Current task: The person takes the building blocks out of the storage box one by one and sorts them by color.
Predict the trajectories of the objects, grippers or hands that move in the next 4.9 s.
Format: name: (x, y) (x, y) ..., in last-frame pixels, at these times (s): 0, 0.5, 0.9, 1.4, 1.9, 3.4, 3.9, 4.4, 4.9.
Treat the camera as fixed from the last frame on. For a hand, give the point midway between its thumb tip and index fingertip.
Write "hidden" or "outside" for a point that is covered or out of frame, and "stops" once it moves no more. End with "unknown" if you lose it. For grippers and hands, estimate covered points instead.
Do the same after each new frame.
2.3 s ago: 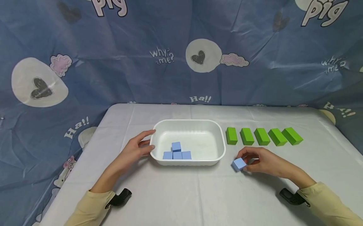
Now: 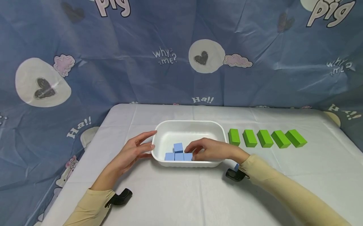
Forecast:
light blue cube block: (188, 157) (189, 157) (189, 157) (187, 153) (188, 145) (227, 142) (241, 145) (253, 152) (258, 162)
right hand: (186, 156) (186, 157) (186, 158) (186, 154) (186, 146) (226, 143) (240, 146) (252, 152) (256, 162)

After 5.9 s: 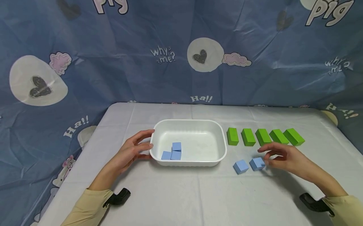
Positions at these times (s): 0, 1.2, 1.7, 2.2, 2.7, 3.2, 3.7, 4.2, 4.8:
right hand: (258, 156) (217, 141) (200, 146) (185, 147) (179, 147) (174, 147) (174, 149) (176, 149) (175, 143)

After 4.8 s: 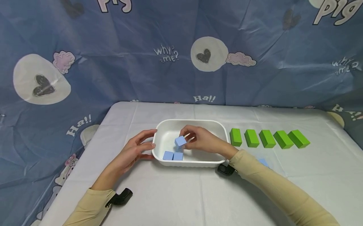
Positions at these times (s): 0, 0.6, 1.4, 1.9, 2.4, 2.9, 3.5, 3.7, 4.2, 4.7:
light blue cube block: (180, 142) (183, 135) (203, 132) (216, 134) (238, 136) (256, 141) (271, 149) (275, 152) (281, 163) (280, 164)
right hand: (178, 143) (181, 136) (201, 133) (215, 134) (235, 137) (254, 142) (270, 149) (274, 153) (278, 162) (278, 163)

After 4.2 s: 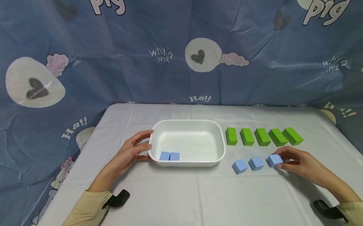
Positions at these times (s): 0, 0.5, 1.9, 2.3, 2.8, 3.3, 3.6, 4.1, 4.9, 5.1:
right hand: (272, 159) (273, 161) (232, 134) (212, 137) (191, 148) (176, 155) (170, 155) (171, 158) (171, 156) (171, 153)

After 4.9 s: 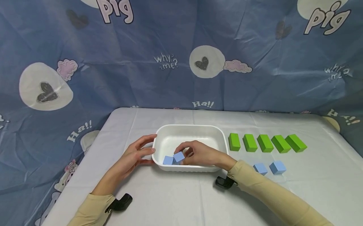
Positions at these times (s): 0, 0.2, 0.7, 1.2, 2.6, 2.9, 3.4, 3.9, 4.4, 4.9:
light blue cube block: (179, 157) (179, 155) (179, 149) (185, 144) (238, 136) (255, 136) (277, 140) (294, 150) (297, 162) (297, 165)
right hand: (174, 159) (174, 157) (175, 151) (181, 145) (233, 135) (250, 135) (272, 140) (287, 150) (292, 160) (292, 163)

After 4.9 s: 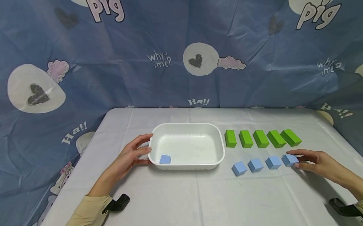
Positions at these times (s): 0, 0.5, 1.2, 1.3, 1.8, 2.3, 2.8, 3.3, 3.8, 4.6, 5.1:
right hand: (287, 158) (290, 156) (278, 145) (274, 144) (252, 137) (230, 134) (205, 138) (183, 149) (173, 153) (162, 159) (164, 162)

